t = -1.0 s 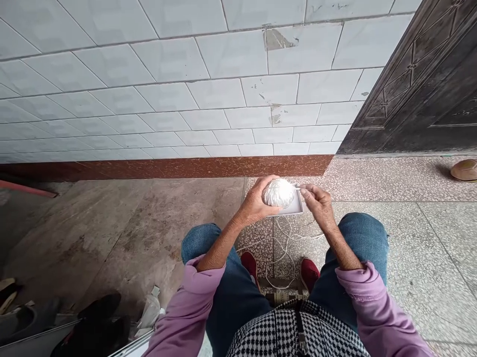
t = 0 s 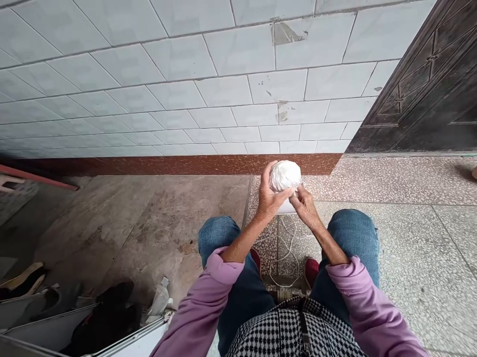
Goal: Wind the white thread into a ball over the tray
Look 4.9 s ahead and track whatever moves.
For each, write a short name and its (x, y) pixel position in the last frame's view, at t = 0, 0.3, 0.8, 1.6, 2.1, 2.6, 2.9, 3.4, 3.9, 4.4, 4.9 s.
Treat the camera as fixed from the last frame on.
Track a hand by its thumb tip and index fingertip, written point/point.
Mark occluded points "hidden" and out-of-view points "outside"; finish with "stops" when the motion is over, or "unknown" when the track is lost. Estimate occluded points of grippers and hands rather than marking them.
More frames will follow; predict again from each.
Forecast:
ball of white thread: (285, 177) (284, 178) (283, 184) (294, 199) (297, 209) (293, 204) (280, 188) (283, 193) (292, 209) (280, 186) (280, 196)
left hand: (293, 188)/(276, 162) (289, 190)/(275, 162) (280, 196)/(285, 172) (286, 193)/(290, 183) (300, 211)/(300, 202) (291, 209)/(293, 192) (277, 189)/(278, 180) (285, 197)/(280, 178) (288, 213)/(297, 201) (273, 185)/(283, 179) (280, 194)/(282, 186)
right hand: (287, 194)/(290, 194) (293, 196)/(292, 200) (286, 197)/(294, 197) (303, 192)/(299, 190) (311, 178)/(314, 181) (288, 194)/(296, 200) (283, 198)/(289, 207) (305, 205)/(309, 215) (290, 187)/(296, 194) (285, 189)/(298, 197) (293, 188)/(299, 197)

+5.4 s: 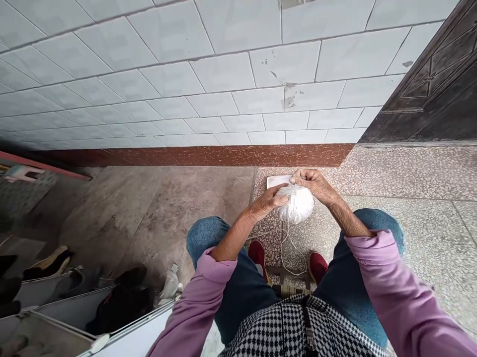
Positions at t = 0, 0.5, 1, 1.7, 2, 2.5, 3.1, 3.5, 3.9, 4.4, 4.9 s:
ball of white thread: (295, 203) (292, 189) (257, 163) (267, 175) (278, 184) (287, 196) (288, 195) (296, 209) (281, 183) (301, 211) (292, 201)
left hand: (290, 199)/(297, 192) (280, 184)/(289, 179) (237, 160)/(254, 153) (266, 180)/(265, 164) (281, 193)/(276, 169) (282, 203)/(288, 180) (292, 208)/(287, 177) (287, 220)/(302, 187) (285, 190)/(277, 168) (295, 215)/(304, 195) unknown
right hand: (290, 180)/(296, 186) (296, 172)/(304, 177) (274, 214)/(282, 220) (266, 212)/(261, 214) (295, 187)/(301, 196) (293, 185)/(297, 194) (303, 200)/(310, 208) (298, 185)/(304, 191) (283, 219)/(287, 227) (306, 190)/(315, 200) (302, 185)/(306, 193)

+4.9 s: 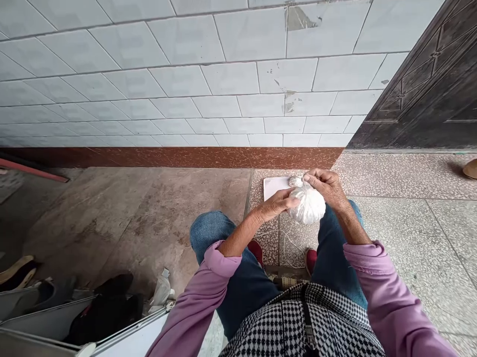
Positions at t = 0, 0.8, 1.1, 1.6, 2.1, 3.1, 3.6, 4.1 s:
ball of white thread: (294, 191) (282, 181) (299, 198) (299, 196) (285, 183) (299, 201) (287, 186) (298, 201)
right hand: (303, 176)/(306, 184) (291, 211)/(293, 221) (305, 183)/(312, 195) (301, 178)/(305, 185) (286, 207)/(288, 216) (303, 185)/(306, 195) (288, 217)/(290, 227) (311, 182)/(313, 192)

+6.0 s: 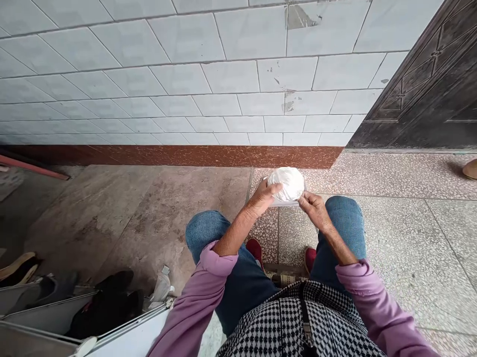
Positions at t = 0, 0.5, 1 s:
left hand: (285, 187)/(291, 177) (294, 194)/(283, 173) (279, 176)/(281, 176)
right hand: (296, 195)/(302, 206) (294, 208)/(299, 221) (291, 214)/(287, 222)

